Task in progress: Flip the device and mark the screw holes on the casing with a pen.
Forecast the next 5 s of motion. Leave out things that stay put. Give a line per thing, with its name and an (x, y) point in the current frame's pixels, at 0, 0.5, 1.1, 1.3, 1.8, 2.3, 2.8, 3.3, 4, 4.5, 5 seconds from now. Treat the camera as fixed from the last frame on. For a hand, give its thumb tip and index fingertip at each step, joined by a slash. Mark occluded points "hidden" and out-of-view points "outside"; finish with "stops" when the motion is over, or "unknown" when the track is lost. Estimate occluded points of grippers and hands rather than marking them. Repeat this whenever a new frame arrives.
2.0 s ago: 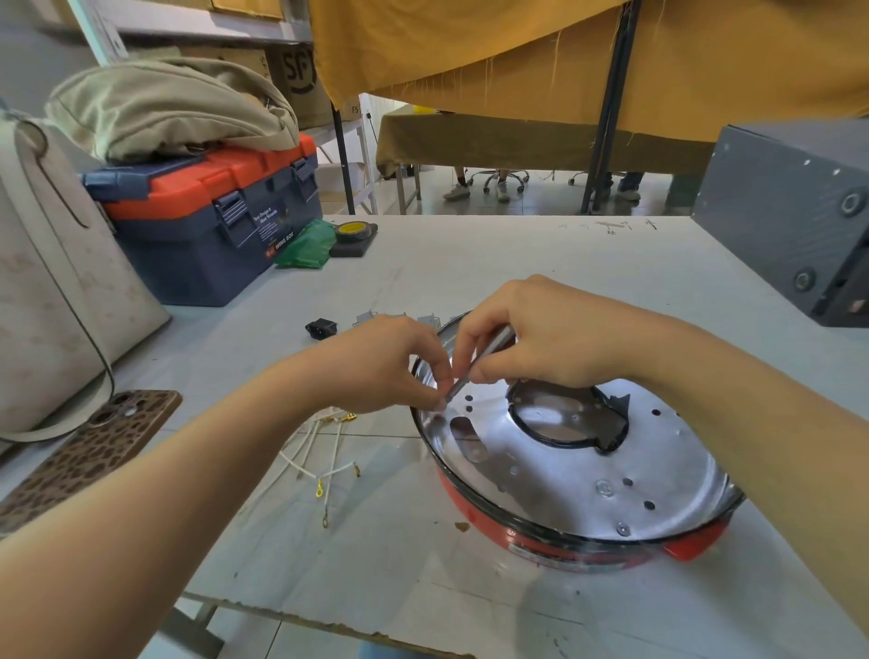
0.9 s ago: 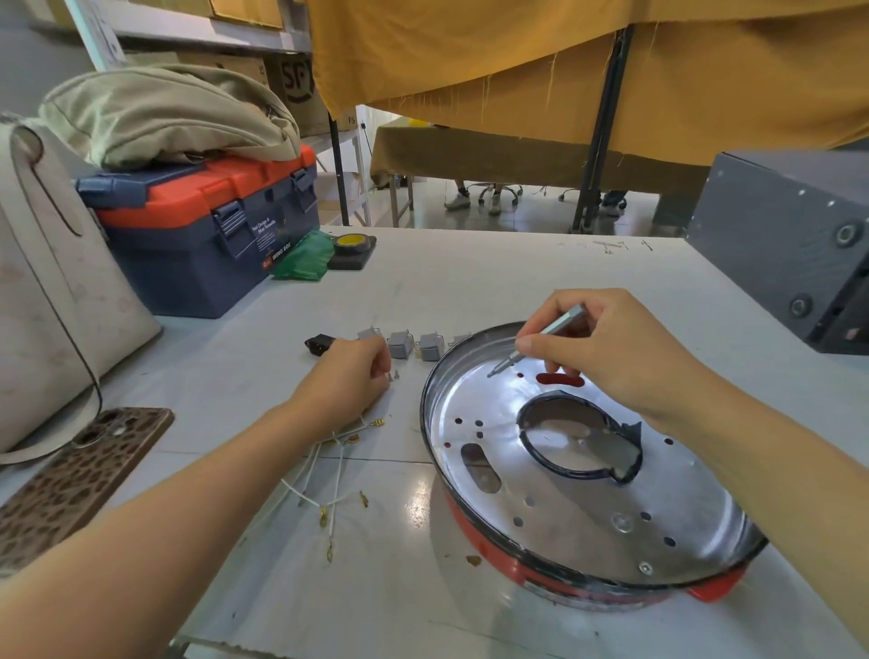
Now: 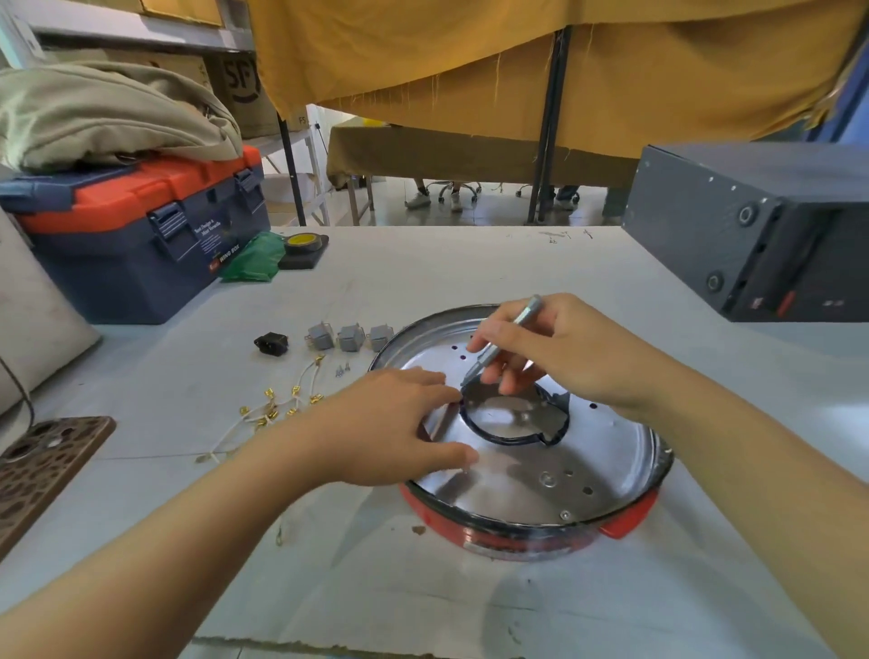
silver precision screwdriver: (500, 342) (530, 384) (514, 382) (505, 376) (466, 362) (435, 337) (441, 355) (429, 355) (411, 357) (408, 356) (410, 378)
round perforated metal casing: (521, 419) (512, 412) (508, 416) (512, 416) (543, 414) (544, 421) (549, 426) (549, 427) (541, 422) stops
red plastic ring base: (523, 535) (519, 532) (519, 539) (519, 541) (521, 535) (492, 540) (484, 537) (482, 538) (474, 532) stops
small silver screw: (565, 515) (502, 503) (435, 490) (435, 490) (422, 449) (410, 413) stops
left hand: (483, 445)/(470, 392) (444, 419)/(474, 382) (399, 339)/(393, 331) (377, 380)/(372, 366) (408, 368)/(403, 346) (418, 344)/(437, 336) (422, 340)/(436, 334) (421, 343)/(440, 344) (419, 338)/(437, 356) (420, 340)/(442, 354) (415, 340)/(440, 345)
right hand: (479, 320)/(470, 353) (510, 390)/(503, 402) (489, 400)/(473, 408) (488, 388)/(462, 397) (447, 334)/(438, 381) (413, 342)/(420, 360) (420, 350)/(423, 368) (396, 354)/(416, 371) (383, 355)/(401, 384) (382, 368)/(395, 374) (380, 368)/(411, 340)

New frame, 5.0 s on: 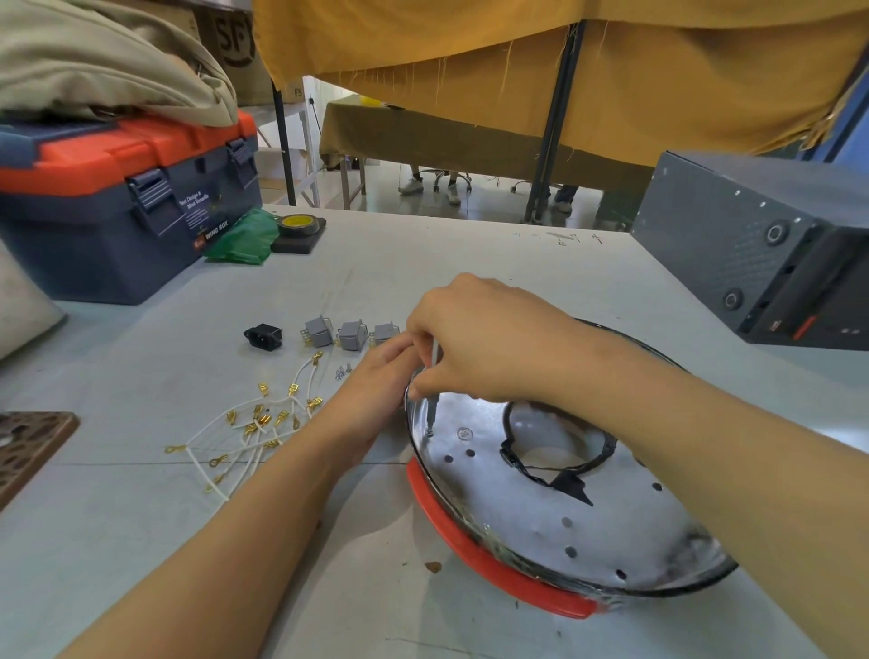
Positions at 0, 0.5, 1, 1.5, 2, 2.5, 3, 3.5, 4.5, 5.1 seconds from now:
silver precision screwdriver: (433, 395) (437, 397) (437, 394) (435, 387) (440, 389) (437, 378) (433, 406) stops
red plastic ring base: (496, 571) (496, 571) (496, 572) (499, 574) (503, 575) (518, 581) stops
left hand: (432, 347)/(461, 356) (440, 346)/(464, 351) (439, 346)/(470, 342) (431, 346)/(447, 355) (437, 380)/(447, 379) (456, 398)/(446, 395) (459, 388)/(434, 390) (456, 390)/(431, 381) (461, 388)/(410, 385) (448, 396)/(420, 394)
right hand: (397, 381)/(438, 353) (410, 372)/(462, 374) (410, 373)/(452, 375) (408, 353)/(418, 347) (414, 339)/(396, 266) (435, 464)/(441, 416) (432, 462)/(427, 398) (433, 461)/(428, 389) (433, 462)/(423, 390) (433, 461)/(426, 399)

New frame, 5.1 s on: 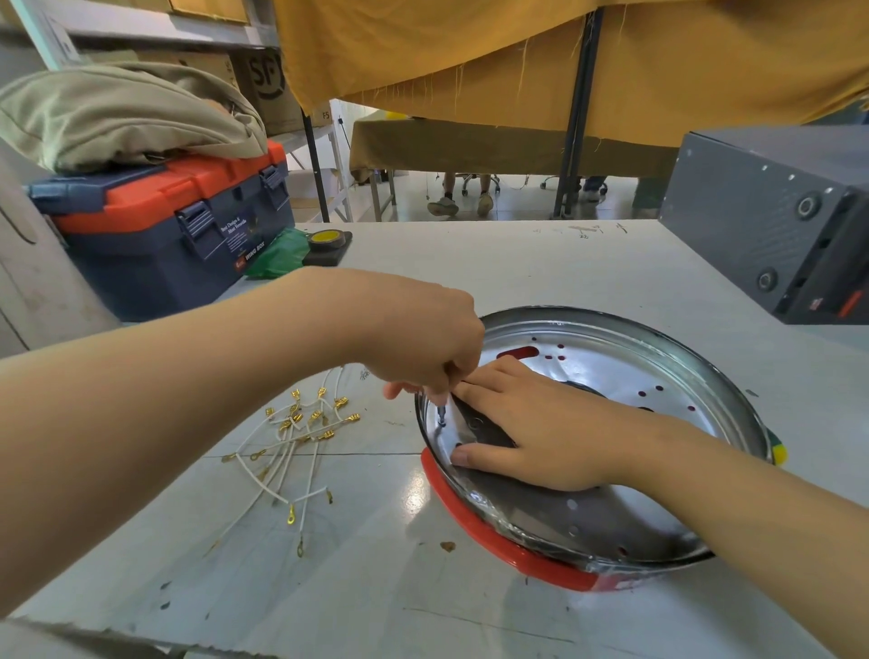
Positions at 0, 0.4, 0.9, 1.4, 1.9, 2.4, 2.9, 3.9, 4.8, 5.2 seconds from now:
silver precision screwdriver: (443, 401) (441, 409) (439, 395) (436, 385) (439, 400) (438, 399) (436, 395) (444, 359) (467, 356) (467, 359)
left hand: (456, 387)/(430, 386) (452, 387)/(432, 385) (443, 381)/(425, 383) (434, 379)/(439, 380) (465, 382)/(428, 375) (470, 376)/(422, 368) (464, 370)/(417, 368) (491, 359)/(473, 301) (435, 395)/(458, 386) (436, 396)/(456, 389)
right hand: (443, 448)/(439, 393) (444, 448)/(440, 389) (444, 446)/(439, 386) (444, 449)/(442, 388) (444, 446)/(438, 389) (444, 448)/(438, 389) (445, 447)/(436, 383) (423, 383)/(450, 381) (443, 356)/(445, 369) (445, 360)/(449, 380)

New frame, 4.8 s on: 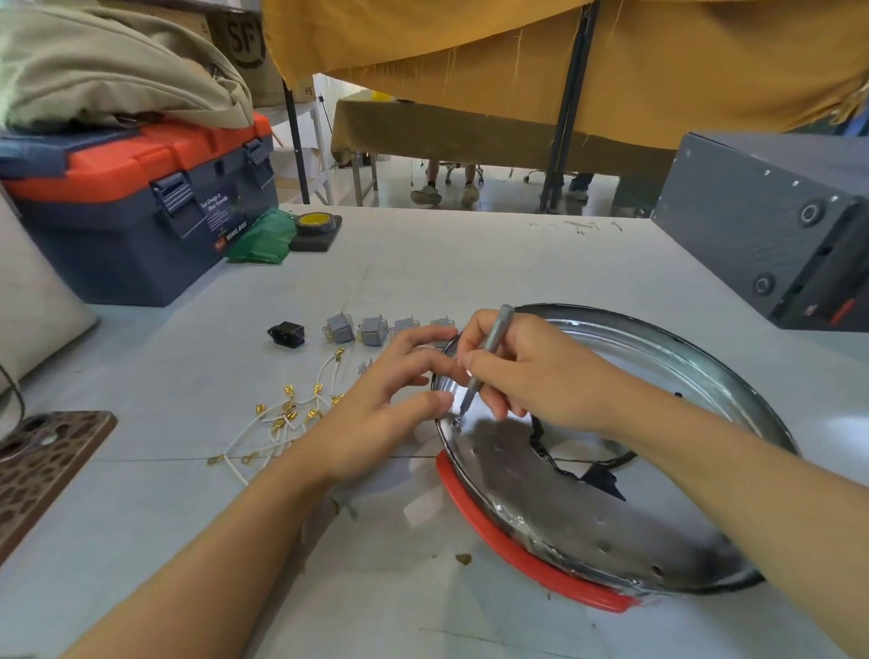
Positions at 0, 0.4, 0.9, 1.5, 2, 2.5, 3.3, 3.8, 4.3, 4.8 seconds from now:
silver precision screwdriver: (486, 356) (486, 358) (488, 358) (485, 359) (485, 349) (498, 328) (528, 382) (535, 387) (526, 384) (525, 385)
red plastic ring base: (530, 567) (531, 568) (528, 566) (531, 567) (531, 567) (531, 567) (537, 565) (539, 569) (545, 573) (548, 574)
small silver screw: (458, 423) (458, 423) (458, 423) (459, 424) (462, 417) (472, 399) (356, 358) (362, 371) stops
left hand: (452, 397)/(472, 387) (452, 398)/(470, 390) (446, 398)/(465, 397) (463, 411)/(459, 419) (475, 420)/(467, 416) (479, 392)/(474, 399) (350, 352)/(361, 354) (342, 367)/(358, 369) (343, 364)/(350, 353) (348, 362)/(353, 351)
right hand: (459, 355)/(462, 369) (463, 360)/(467, 382) (471, 353)/(469, 387) (471, 348)/(470, 388) (476, 339)/(472, 378) (482, 297)/(486, 350) (494, 386)/(473, 391) (494, 397)/(475, 406) stops

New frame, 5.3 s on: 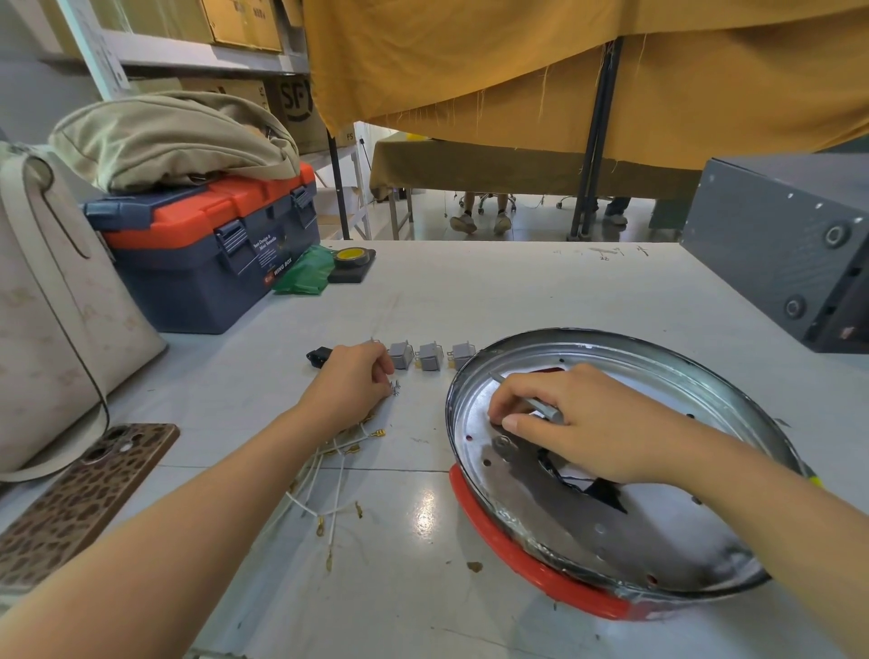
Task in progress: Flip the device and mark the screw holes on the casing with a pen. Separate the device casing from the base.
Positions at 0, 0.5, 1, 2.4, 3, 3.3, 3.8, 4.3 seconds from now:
silver precision screwdriver: (539, 406) (521, 345) (458, 369) (391, 436) (391, 436) (391, 436) hidden hidden
round perforated metal casing: (622, 462) (618, 465) (618, 465) (618, 439) (596, 336) (603, 287) (560, 291) (542, 313)
red plastic ring base: (554, 583) (577, 583) (577, 583) (577, 583) (577, 583) (577, 583) (597, 473) (585, 467)
left hand: (380, 384)/(388, 374) (453, 342)/(453, 350) (449, 370)/(467, 379) (444, 386)/(452, 397) (447, 289)/(460, 302) (447, 321)/(451, 316) (491, 385)/(512, 369) (492, 380)/(504, 372)
right hand: (500, 416)/(485, 420) (503, 360)/(474, 321) (473, 385)/(452, 302) (695, 382)/(685, 351) (726, 346)/(727, 365) (722, 325)/(703, 335) (639, 318)/(630, 330) (609, 342)/(609, 353)

